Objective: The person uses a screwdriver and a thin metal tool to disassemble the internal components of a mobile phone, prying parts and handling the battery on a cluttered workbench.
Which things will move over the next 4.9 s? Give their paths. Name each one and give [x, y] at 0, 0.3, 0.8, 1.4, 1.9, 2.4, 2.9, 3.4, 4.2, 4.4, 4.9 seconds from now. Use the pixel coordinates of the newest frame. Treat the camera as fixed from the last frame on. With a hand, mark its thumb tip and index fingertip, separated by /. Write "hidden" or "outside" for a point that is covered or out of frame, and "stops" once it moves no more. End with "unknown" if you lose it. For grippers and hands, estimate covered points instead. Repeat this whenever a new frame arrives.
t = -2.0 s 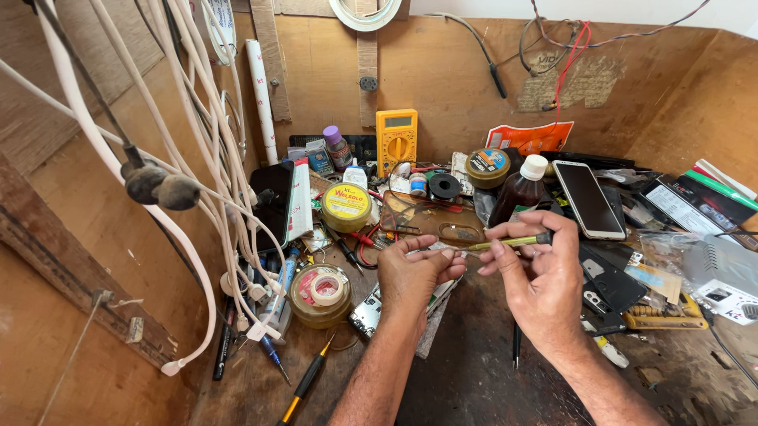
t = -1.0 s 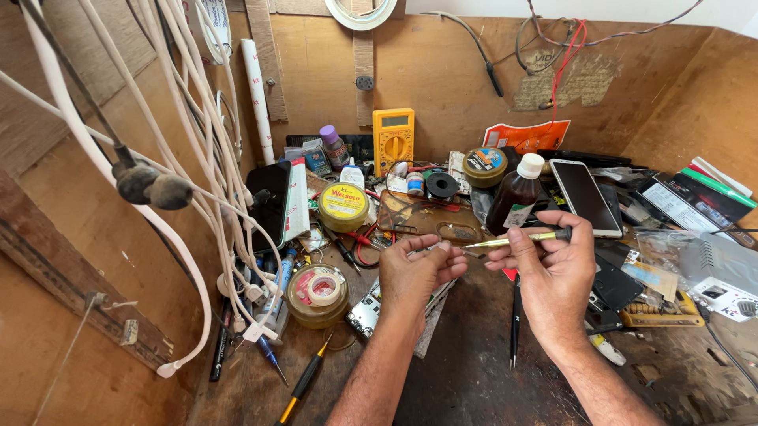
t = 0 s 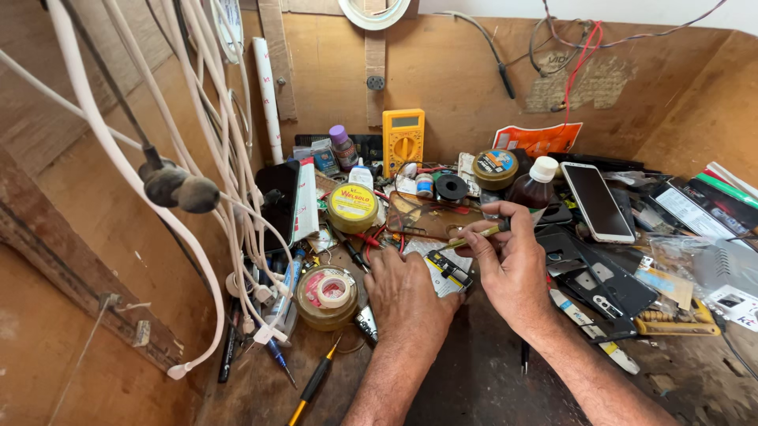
gold precision screwdriver with black cap: [476, 235] [473, 237] [470, 238] [469, 239] [449, 227] [444, 221] [445, 217] stops
right hand: [470, 233]/[483, 210] [466, 235]/[479, 213] [464, 236]/[477, 214] [459, 239]/[473, 216] [441, 227]/[456, 211] [428, 227]/[444, 201] [429, 229]/[435, 198] [430, 225]/[441, 195] [427, 232]/[445, 196] [430, 227]/[437, 196] [430, 230]/[445, 202]

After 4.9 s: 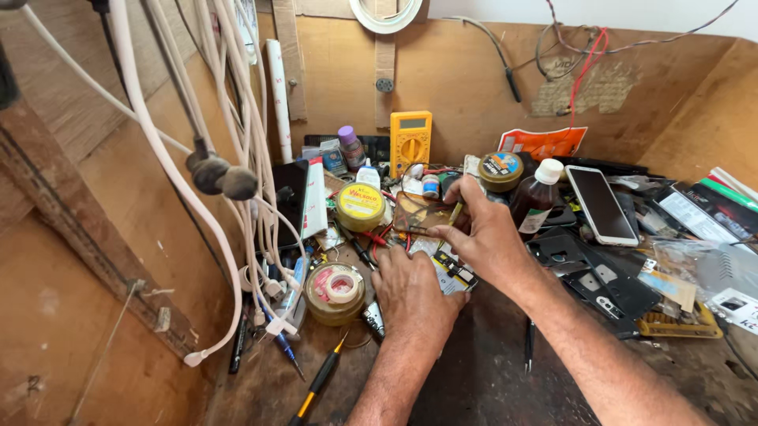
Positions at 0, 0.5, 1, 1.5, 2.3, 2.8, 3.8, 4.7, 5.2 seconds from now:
gold precision screwdriver with black cap: [455, 217] [457, 218] [452, 216] [453, 215] [451, 214] [453, 215] [530, 253] [517, 243] [493, 245]
left hand: [466, 298]/[424, 263] [465, 297]/[425, 264] [464, 297]/[424, 265] [465, 298]/[424, 264] [463, 298]/[423, 264] [462, 298]/[423, 261] [461, 297]/[423, 261] [465, 248]/[467, 242] [462, 256]/[464, 245]
right hand: [436, 230]/[451, 202] [433, 229]/[457, 196] [431, 226]/[451, 200] [433, 229]/[451, 202] [430, 228]/[447, 201] [432, 229]/[450, 203] [517, 270]/[524, 258] [505, 251]/[517, 256] [478, 256]/[486, 255]

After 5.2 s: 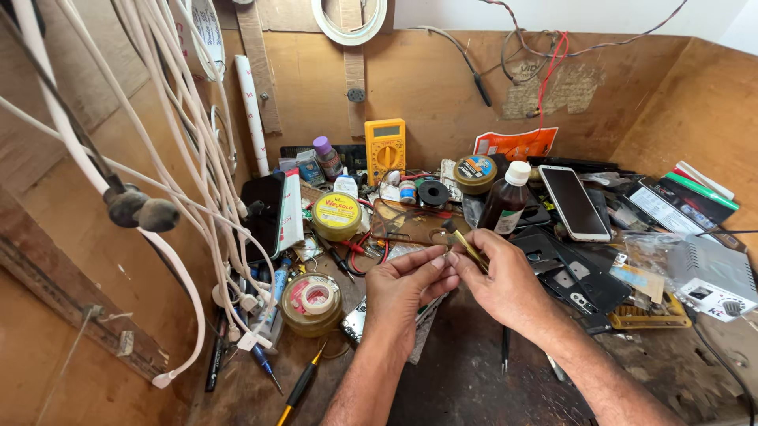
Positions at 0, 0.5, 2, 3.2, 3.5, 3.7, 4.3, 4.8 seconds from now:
gold precision screwdriver with black cap: [469, 247] [474, 244] [463, 247] [492, 238] [488, 238] [487, 239] [489, 239] [495, 225]
left hand: [439, 259]/[441, 249] [440, 259]/[435, 248] [439, 260]/[445, 249] [432, 263]/[417, 242] [454, 303]/[410, 251] [450, 302]/[408, 255] [451, 300]/[410, 248] [441, 263]/[442, 249]
right hand: [455, 258]/[464, 257] [454, 256]/[458, 257] [452, 257]/[459, 250] [484, 239]/[491, 219] [480, 242]/[494, 197] [479, 243]/[492, 200] [482, 242]/[497, 198] [495, 219]/[517, 196]

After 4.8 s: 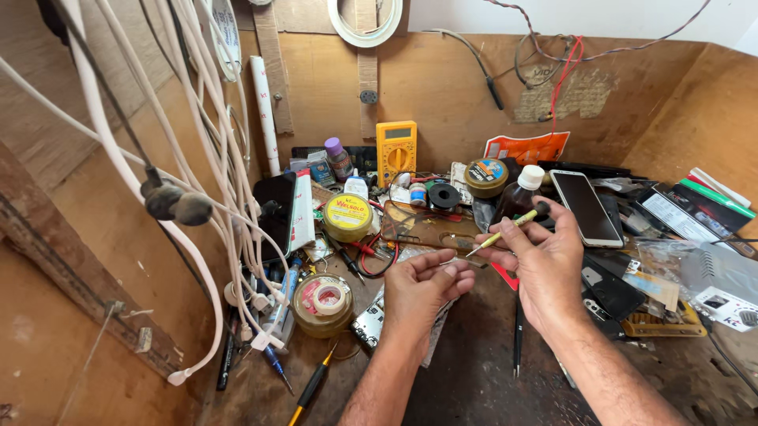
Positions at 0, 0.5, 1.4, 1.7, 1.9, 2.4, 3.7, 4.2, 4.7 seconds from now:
left hand: [451, 266]/[452, 252] [455, 266]/[438, 245] [449, 262]/[433, 244] [447, 262]/[432, 245] stops
right hand: [507, 223]/[529, 201] [499, 228]/[524, 202] [492, 229]/[529, 195] [495, 227]/[537, 191] [490, 229]/[532, 192] [491, 233]/[533, 194] [486, 229]/[503, 204] [497, 225]/[512, 206] [511, 226]/[529, 208]

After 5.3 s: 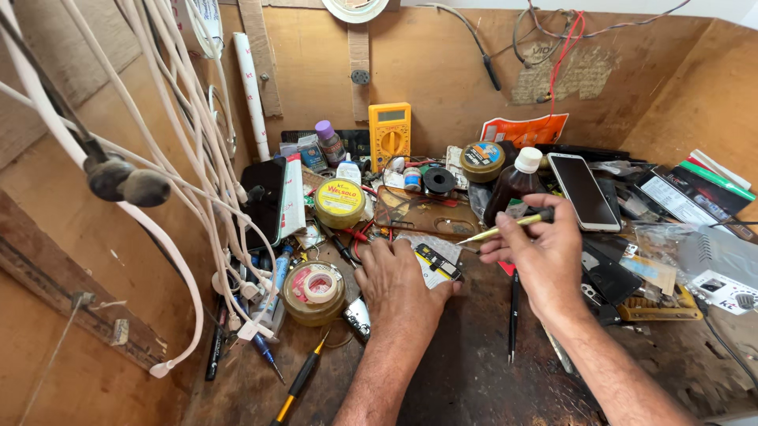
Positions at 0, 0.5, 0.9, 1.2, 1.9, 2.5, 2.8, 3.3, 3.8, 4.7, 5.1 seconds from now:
gold precision screwdriver with black cap: [507, 228] [495, 228] [494, 227] [494, 229] [481, 234] stops
opened mobile phone with exposed battery: [404, 292] [404, 293] [410, 303] stops
left hand: [457, 288]/[409, 250] [453, 293]/[403, 253] [440, 280]/[406, 254] [428, 269]/[427, 249] [427, 267]/[429, 250] [428, 268]/[428, 250] [428, 267]/[428, 250] [435, 257]/[429, 251] [433, 259]/[429, 252] stops
right hand: [503, 217]/[523, 200] [492, 218]/[510, 205] [497, 215]/[510, 206] [493, 219]/[506, 207] [481, 226]/[495, 212] unknown

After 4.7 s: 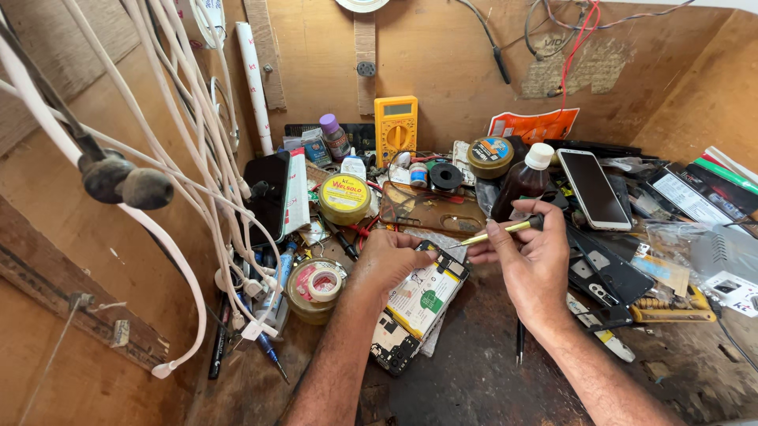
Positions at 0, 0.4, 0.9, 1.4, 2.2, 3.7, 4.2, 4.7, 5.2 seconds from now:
right hand: [494, 224]/[514, 205] [489, 231]/[509, 206] [488, 230]/[508, 205] [489, 230]/[509, 206] [493, 236]/[509, 211] [491, 242]/[507, 215] [491, 242]/[506, 216] [491, 238]/[512, 210] [485, 242]/[503, 213]

